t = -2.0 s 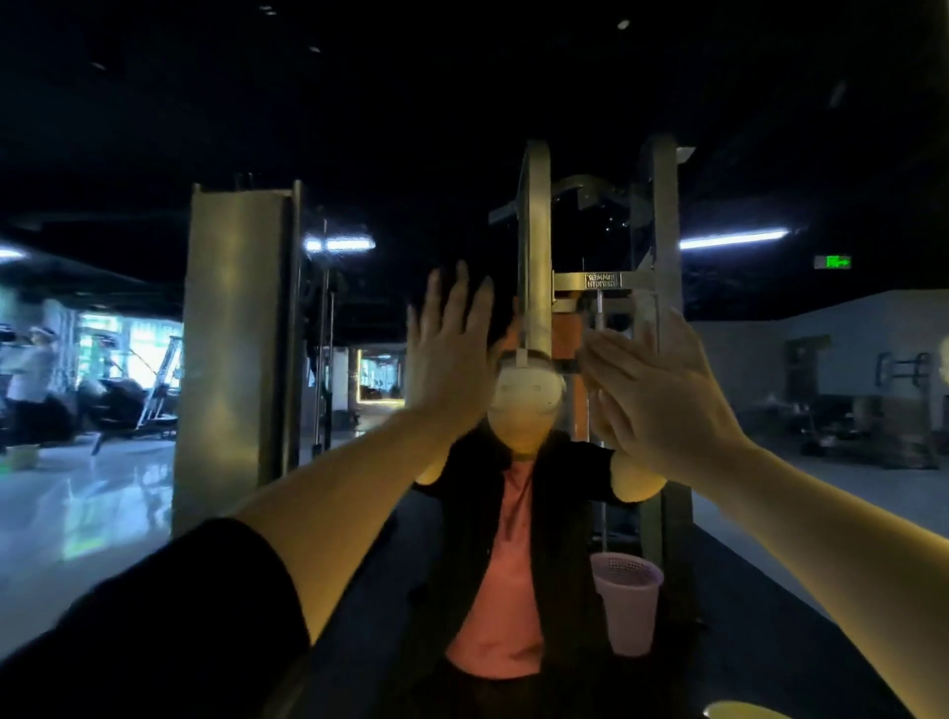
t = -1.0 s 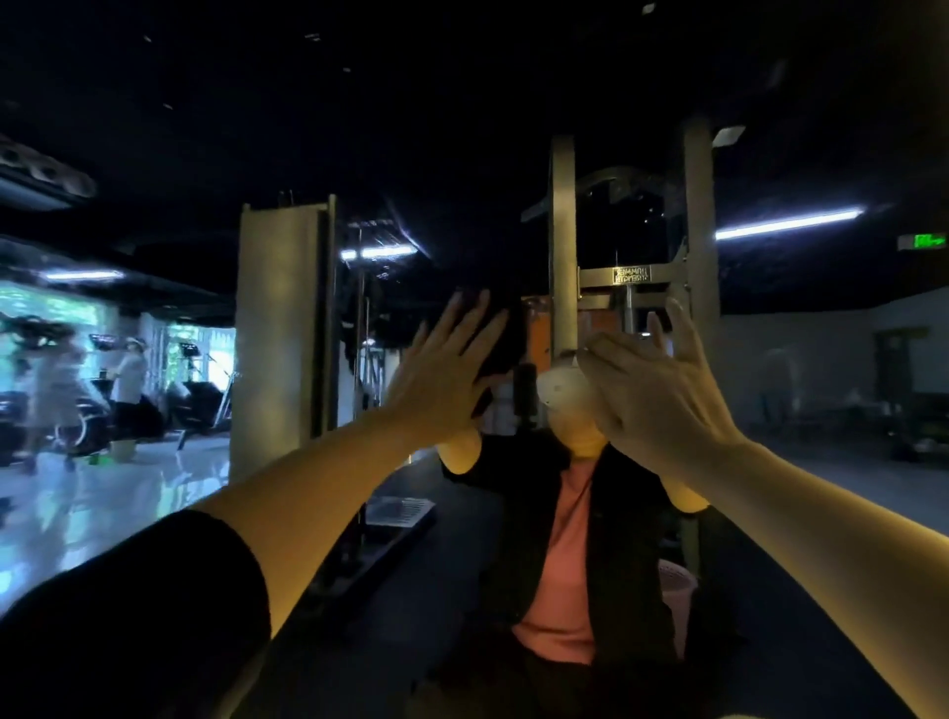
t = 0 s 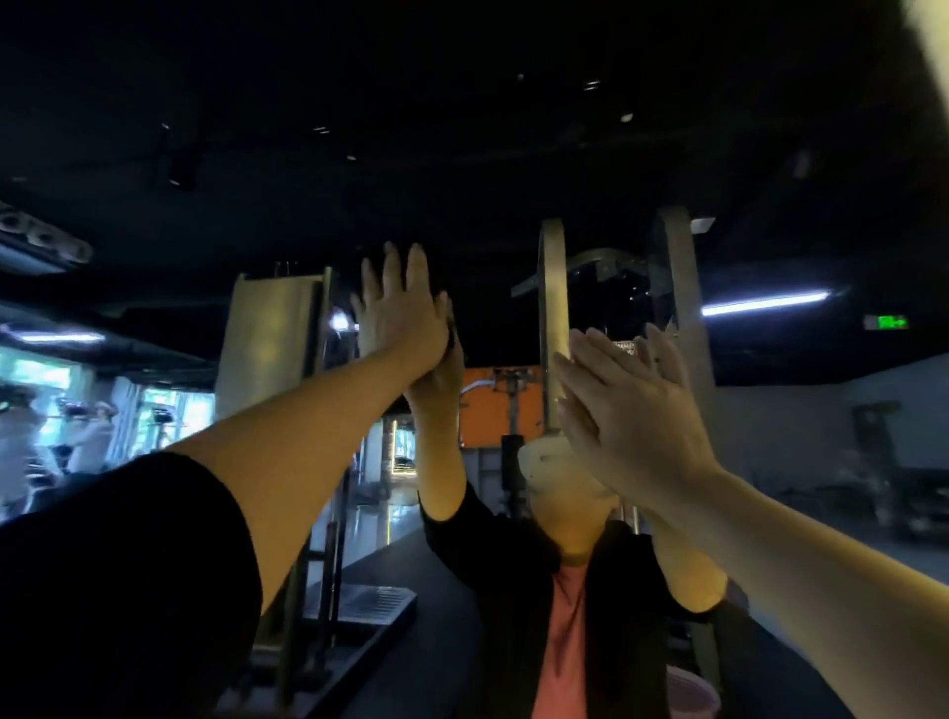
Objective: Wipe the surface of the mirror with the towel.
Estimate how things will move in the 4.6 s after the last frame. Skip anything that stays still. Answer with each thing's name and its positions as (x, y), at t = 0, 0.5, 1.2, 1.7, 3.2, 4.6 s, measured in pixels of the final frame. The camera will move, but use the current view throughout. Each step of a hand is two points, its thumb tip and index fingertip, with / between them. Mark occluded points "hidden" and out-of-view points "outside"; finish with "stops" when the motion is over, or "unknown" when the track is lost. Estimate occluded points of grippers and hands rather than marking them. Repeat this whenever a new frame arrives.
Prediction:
dark brown towel: (412, 293) (589, 250) (546, 407) (594, 549) (462, 670) outside
left hand: (439, 291)/(410, 241) (623, 270)/(610, 207) (590, 431)/(562, 365) (625, 611)/(628, 523) (511, 705)/(462, 620) outside
right hand: (563, 392)/(559, 357) (663, 383)/(645, 345) (723, 517)/(697, 464) (704, 659)/(680, 584) outside/(673, 716) outside

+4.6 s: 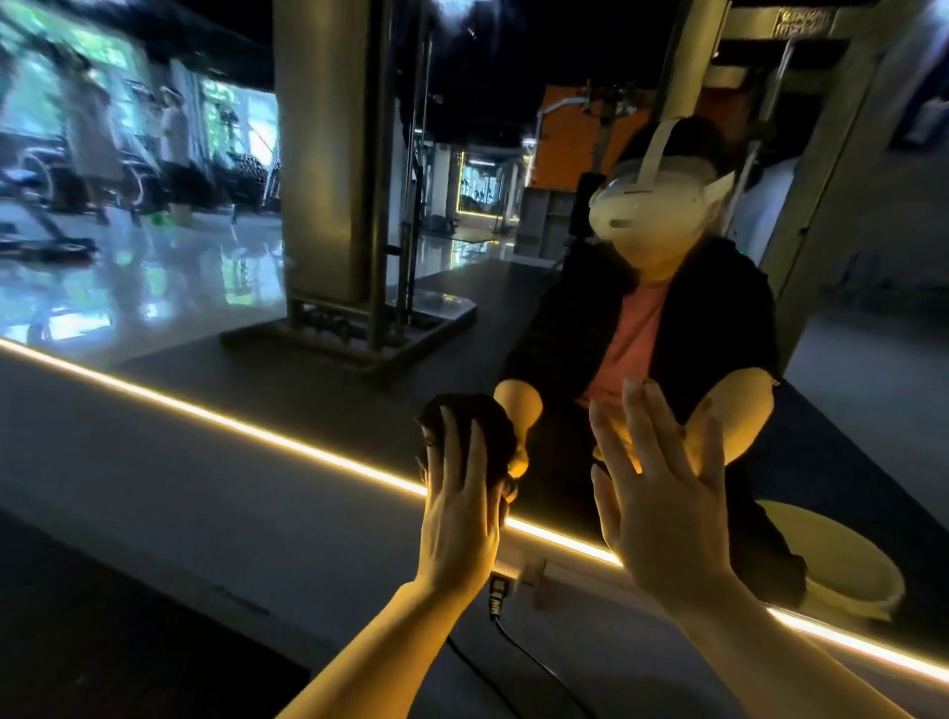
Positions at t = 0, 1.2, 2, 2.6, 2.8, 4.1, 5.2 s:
dark brown towel: (466, 437) (528, 138) outside (505, 159) outside outside outside
left hand: (503, 475)/(469, 413) (508, 391)/(446, 298) (483, 344)/(421, 244) (499, 253)/(434, 170) (586, 244)/(549, 151) outside outside
right hand: (601, 463)/(609, 402) (563, 187)/(506, 149) (568, 56)/outside (545, 190)/(488, 169) (711, 28)/outside outside unknown

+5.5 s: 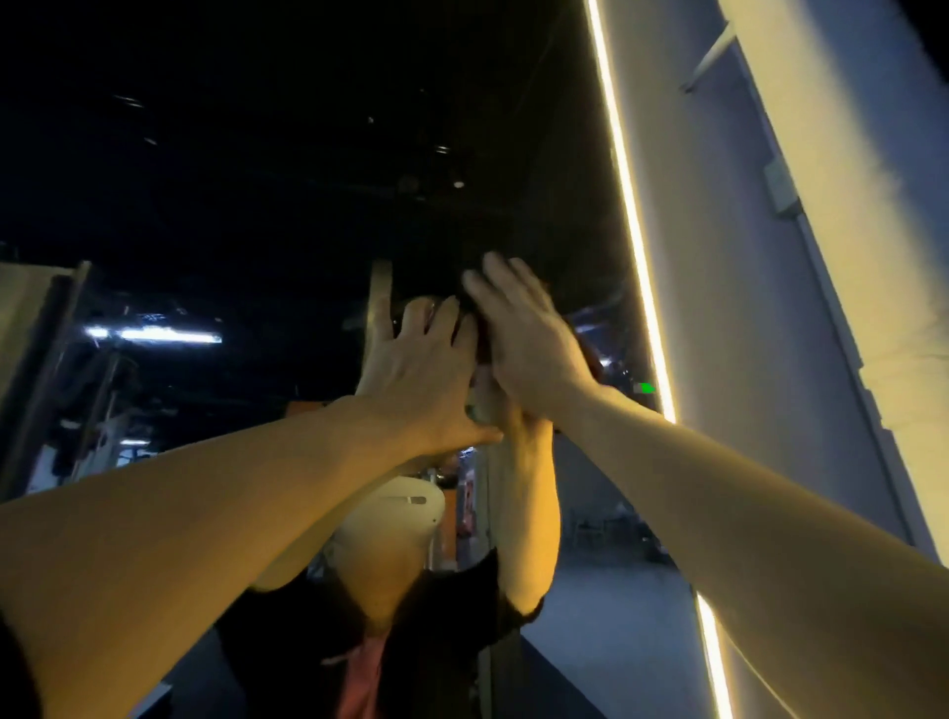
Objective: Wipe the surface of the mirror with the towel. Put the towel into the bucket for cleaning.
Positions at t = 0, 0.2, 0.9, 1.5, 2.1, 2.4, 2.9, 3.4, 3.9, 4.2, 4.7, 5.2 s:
dark brown towel: (534, 323) (635, 341) (584, 439) (513, 653) (432, 595) outside outside outside outside outside (622, 711) hidden
left hand: (510, 426)/(479, 302) (483, 450)/(474, 335) (433, 581)/(429, 429) outside/(305, 561) outside/(199, 679) outside outside outside outside outside outside unknown
right hand: (497, 330)/(478, 256) (604, 343)/(614, 282) (576, 469)/(558, 407) (462, 703)/(443, 604) (418, 676)/(406, 570) outside outside outside outside outside (588, 716)/(591, 624) outside

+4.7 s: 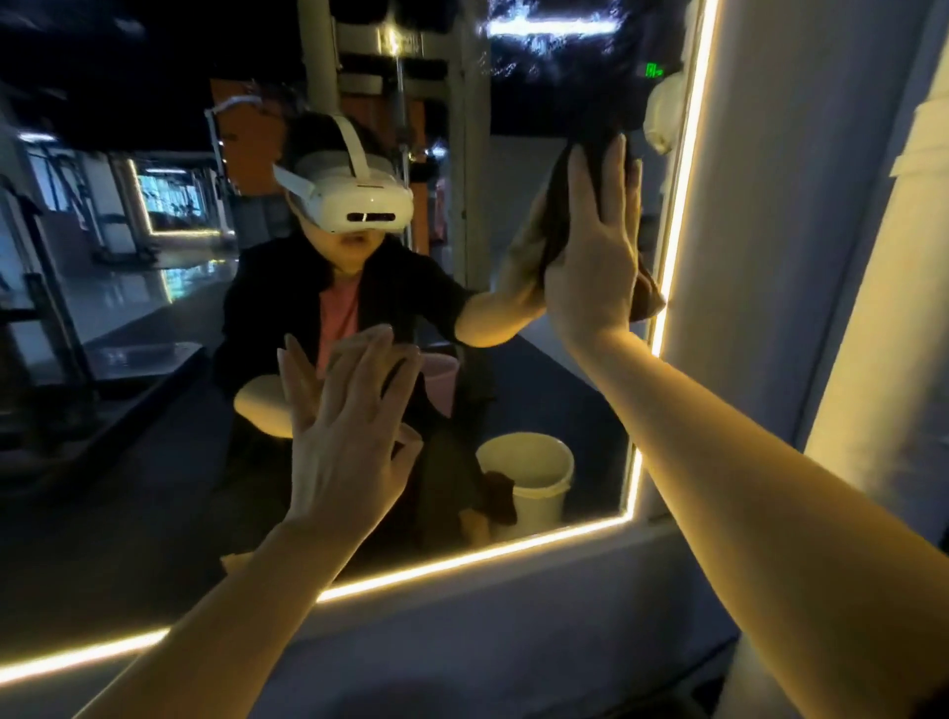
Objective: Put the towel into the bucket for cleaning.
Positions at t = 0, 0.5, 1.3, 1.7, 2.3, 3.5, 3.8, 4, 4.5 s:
dark brown towel: (596, 222) (553, 673) hidden hidden hidden hidden outside hidden hidden
left hand: (400, 444)/(405, 352) (510, 616)/(483, 568) outside unknown
right hand: (569, 226)/(582, 160) (570, 609)/(554, 594) unknown

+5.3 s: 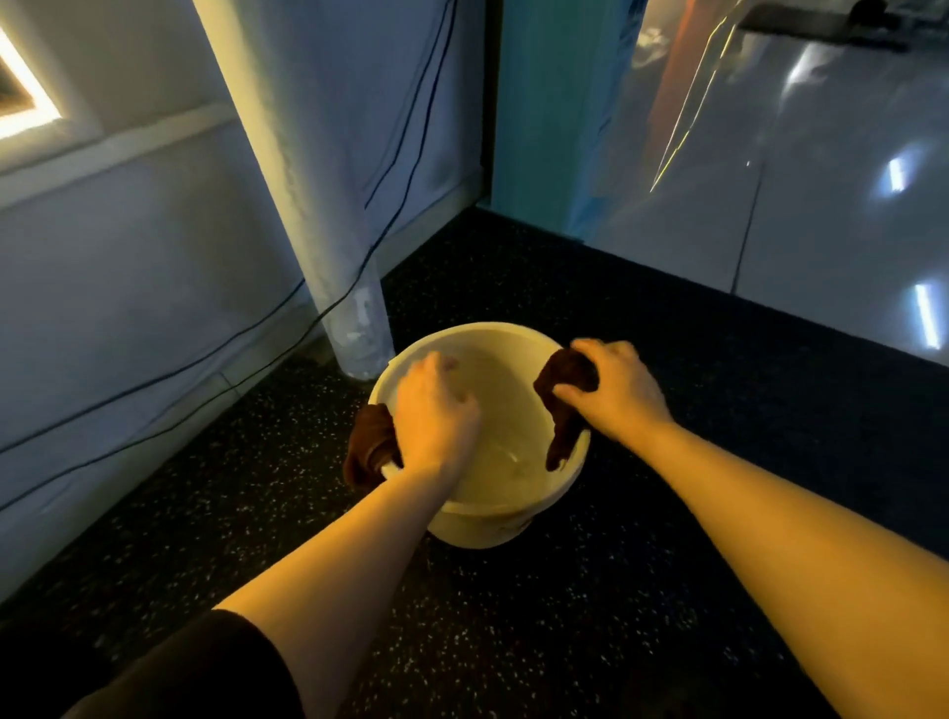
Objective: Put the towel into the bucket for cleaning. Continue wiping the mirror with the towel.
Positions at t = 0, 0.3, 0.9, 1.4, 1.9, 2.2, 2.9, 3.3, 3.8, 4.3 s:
dark brown towel: (564, 397) (545, 423) (538, 509) (538, 509) (538, 509) (538, 509) hidden hidden hidden hidden
dark brown towel: (371, 445) (388, 443) (240, 380) hidden hidden outside outside outside outside outside
left hand: (461, 393)/(455, 356) (354, 415)/(357, 433) (133, 357)/(123, 297) unknown
right hand: (553, 387)/(579, 338) (510, 392)/(527, 354) (290, 342)/(298, 353) unknown

